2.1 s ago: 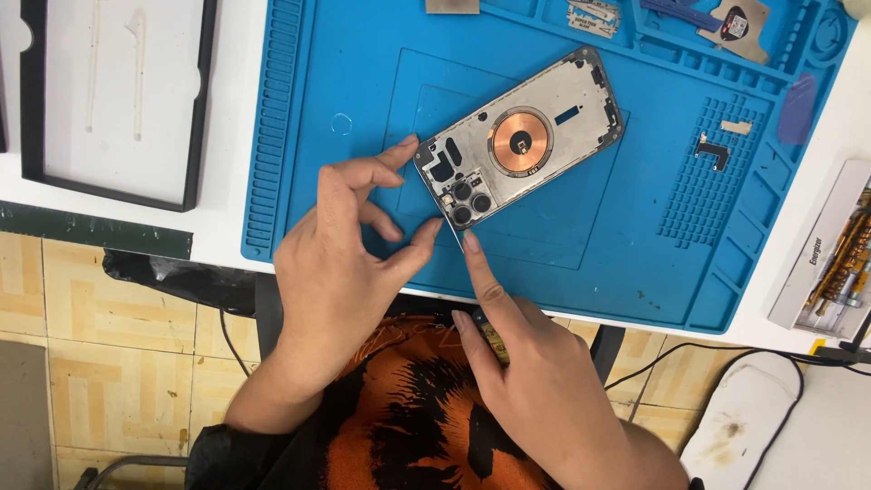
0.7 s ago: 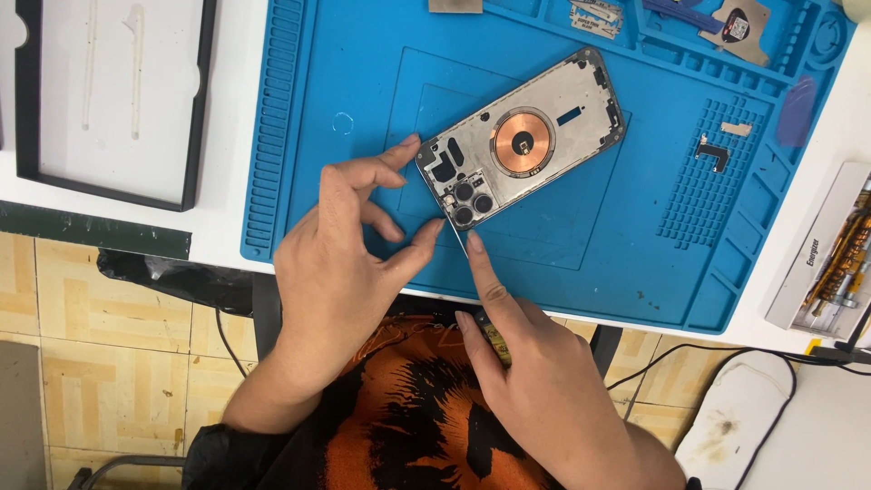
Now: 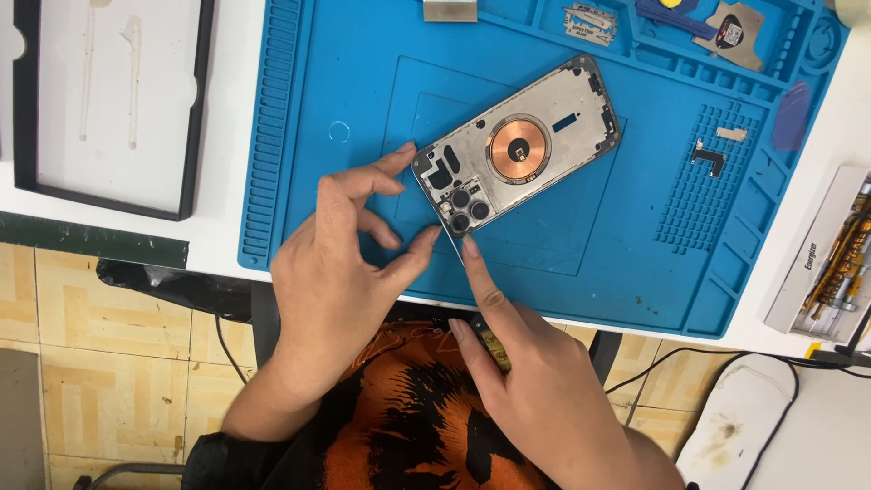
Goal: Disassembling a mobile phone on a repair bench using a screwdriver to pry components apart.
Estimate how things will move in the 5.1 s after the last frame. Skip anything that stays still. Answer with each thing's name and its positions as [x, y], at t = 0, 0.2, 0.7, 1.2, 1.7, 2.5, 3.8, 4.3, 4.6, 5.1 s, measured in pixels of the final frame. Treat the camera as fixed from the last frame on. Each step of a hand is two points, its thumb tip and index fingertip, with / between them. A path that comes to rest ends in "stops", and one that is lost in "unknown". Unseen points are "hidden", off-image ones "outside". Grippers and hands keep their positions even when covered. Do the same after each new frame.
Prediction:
opened phone with copper charging coil: [516, 147] [515, 150] [517, 149] [518, 187] [520, 195] stops
yellow-wrapped tool with thin metal tip: [490, 339] [500, 346] [574, 326] [576, 348] [563, 300] [558, 290] [539, 292] stops
left hand: [433, 220]/[388, 198] [440, 229]/[393, 194] [478, 221]/[412, 174] [454, 245]/[419, 195] [406, 254]/[404, 172] [406, 252]/[410, 171] [400, 250]/[408, 182] [400, 248]/[406, 176] stops
right hand: [453, 337]/[467, 244] [469, 350]/[477, 261] [546, 343]/[526, 261] [555, 358]/[518, 286] [529, 325]/[491, 254] [524, 318]/[481, 249] [510, 321]/[466, 251] stops

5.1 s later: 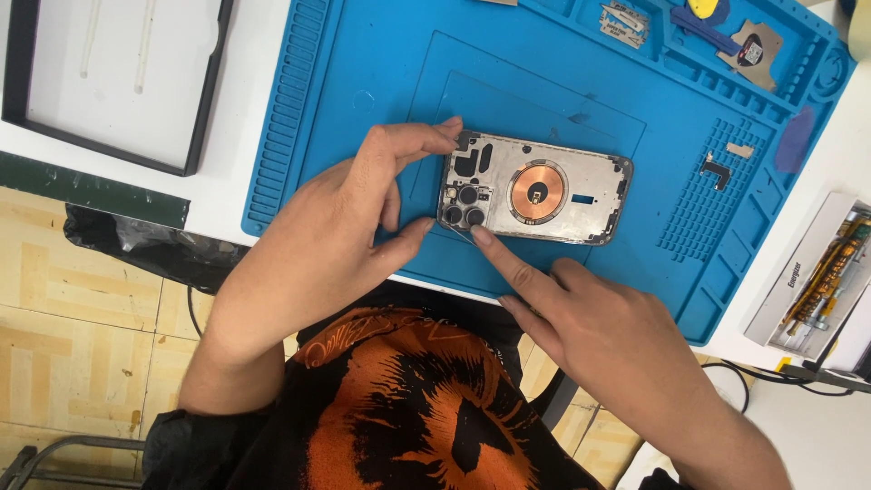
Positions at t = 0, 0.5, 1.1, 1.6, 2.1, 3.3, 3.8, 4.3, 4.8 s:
yellow-wrapped tool with thin metal tip: [546, 286] [542, 286] [553, 342] [528, 477] outside outside outside outside outside
small rectangular silver blade: [494, 0] [494, 0] [494, 0] [494, 0] [494, 0] outside outside outside outside
left hand: [422, 227]/[442, 151] [422, 229]/[442, 155] [421, 254]/[433, 180] [488, 443]/[519, 416] [479, 444]/[515, 449] outside outside outside outside
right hand: [510, 312]/[481, 233] [507, 312]/[482, 233] [511, 349]/[500, 259] [479, 476]/[590, 386] outside/[616, 405] outside outside outside outside

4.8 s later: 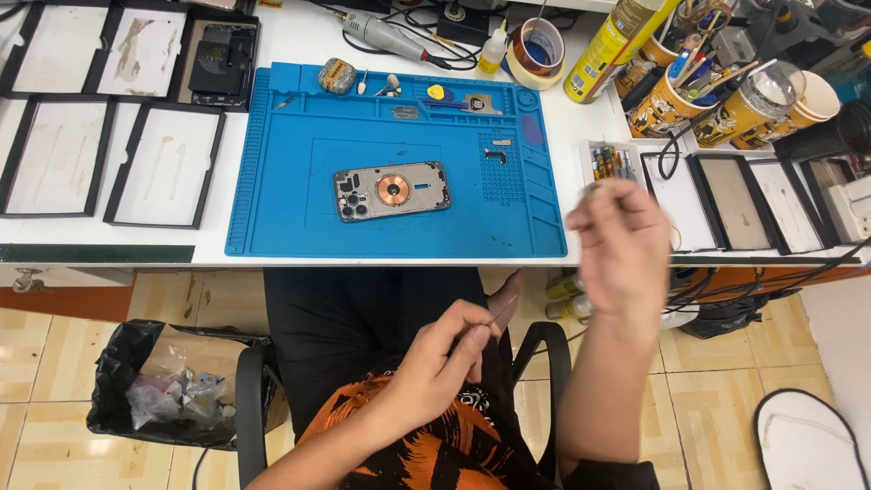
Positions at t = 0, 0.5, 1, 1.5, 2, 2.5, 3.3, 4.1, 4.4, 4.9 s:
yellow-wrapped tool with thin metal tip: [430, 359] [417, 346] [427, 363] [430, 371] [427, 373] [426, 364] [419, 371] [423, 380] [412, 344] [353, 341]
small rectangular silver blade: [588, 199] [458, 279] [447, 285] [453, 281] [445, 276] [434, 279] [445, 273] [460, 261] [529, 242] [255, 427]
left hand: [478, 324]/[488, 328] [409, 283]/[435, 290] [430, 299]/[457, 312] [444, 308]/[463, 323] [439, 302]/[459, 321] [437, 299]/[452, 308] [439, 297]/[468, 315] [454, 324]/[479, 342] [403, 271]/[425, 280] [329, 282]/[359, 276]
right hand: [584, 206]/[585, 205] [467, 276]/[464, 257] [446, 273]/[438, 271] [457, 272]/[451, 273] [449, 269]/[443, 269] [435, 271]/[431, 270] [445, 254]/[442, 263] [468, 237]/[470, 244] [532, 226]/[536, 226] [213, 437]/[164, 388]

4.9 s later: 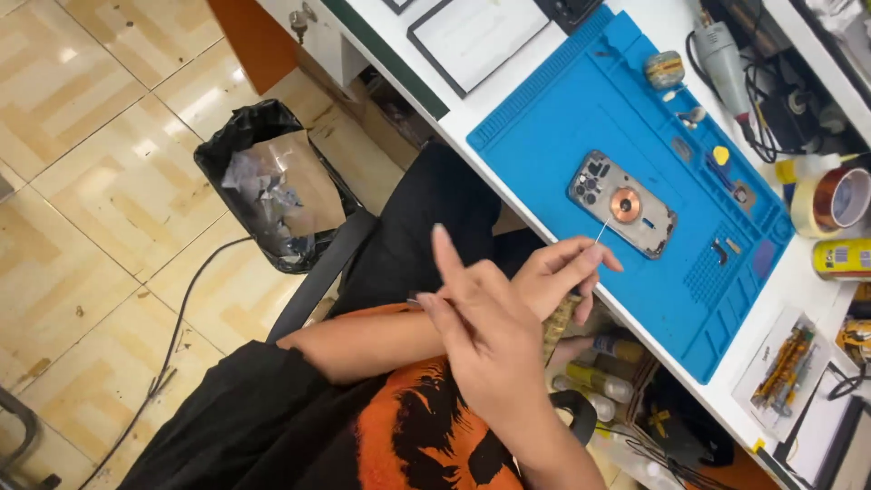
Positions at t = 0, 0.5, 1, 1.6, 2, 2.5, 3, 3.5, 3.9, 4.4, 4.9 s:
yellow-wrapped tool with thin metal tip: [561, 313] [559, 315] [600, 324] [646, 298] [646, 248] [642, 244] [646, 240] [646, 235] [652, 241] [659, 245] [668, 241]
small rectangular silver blade: [415, 299] [633, 118] [622, 109] stops
left hand: [598, 255]/[615, 269] [585, 249]/[607, 271] [612, 253]/[633, 282] [615, 223]/[632, 147] [591, 192]/[636, 104] [583, 166]/[633, 105] [585, 167]/[636, 90] [586, 164]/[637, 87] [585, 173]/[638, 93] [595, 179]/[640, 95] [597, 178]/[640, 96]
right hand: [434, 296]/[450, 229] [652, 111]/[656, 109] [686, 151]/[674, 161] [621, 304]/[629, 248] [611, 267]/[614, 211] [606, 264]/[609, 208] [611, 261]/[609, 203] [618, 258]/[607, 202] [620, 265]/[614, 206] [629, 270]/[622, 214] [644, 264]/[625, 214]

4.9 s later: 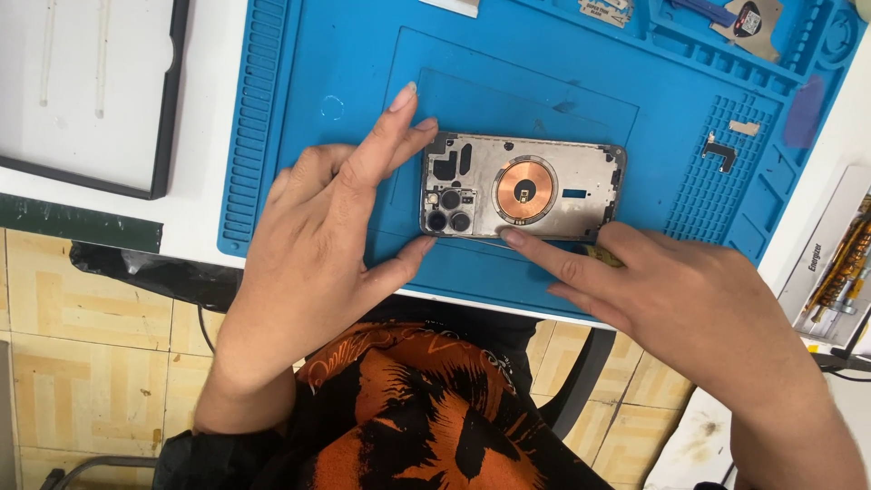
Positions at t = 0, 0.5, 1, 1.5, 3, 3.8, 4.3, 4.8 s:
yellow-wrapped tool with thin metal tip: [600, 255] [567, 304] [526, 361] [507, 367] [523, 373] [527, 368] stops
left hand: [435, 236]/[398, 111] [432, 245]/[422, 111] [453, 246]/[440, 148] [471, 269]/[425, 153] stops
right hand: [575, 295]/[517, 239] [517, 337]/[496, 261] [488, 369]/[490, 267] [470, 364]/[482, 267] [485, 372]/[489, 273] [487, 368]/[492, 272] stops

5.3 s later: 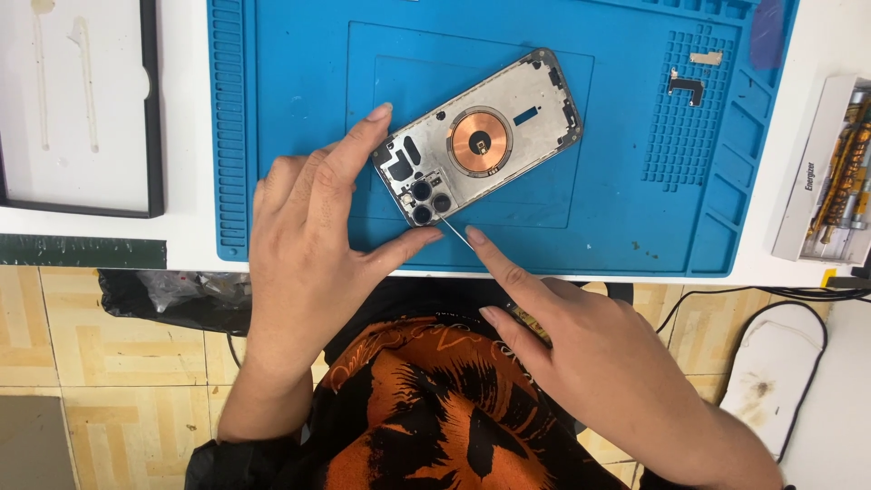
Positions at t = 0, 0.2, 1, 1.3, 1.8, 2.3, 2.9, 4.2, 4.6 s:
opened phone with copper charging coil: [478, 140] [477, 140] [487, 130] [487, 127] [485, 122] [484, 122] [477, 120] stops
yellow-wrapped tool with thin metal tip: [524, 318] [527, 321] [562, 267] [546, 256] [548, 260] [548, 262] [554, 252] [565, 222] [565, 221]
left hand: [448, 229]/[377, 120] [446, 227]/[379, 120] [436, 207]/[393, 102] [434, 197]/[390, 104] [430, 192]/[389, 100] [432, 195]/[390, 99] [432, 195]/[384, 91] [427, 199]/[377, 86] [427, 199]/[376, 85]
right hand: [489, 324]/[474, 230] [489, 325]/[472, 232] [539, 285]/[507, 207] [535, 278]/[498, 210] [536, 285]/[497, 214] [540, 288]/[498, 214] [538, 276]/[496, 199] [552, 248]/[494, 185] [553, 246]/[494, 184]

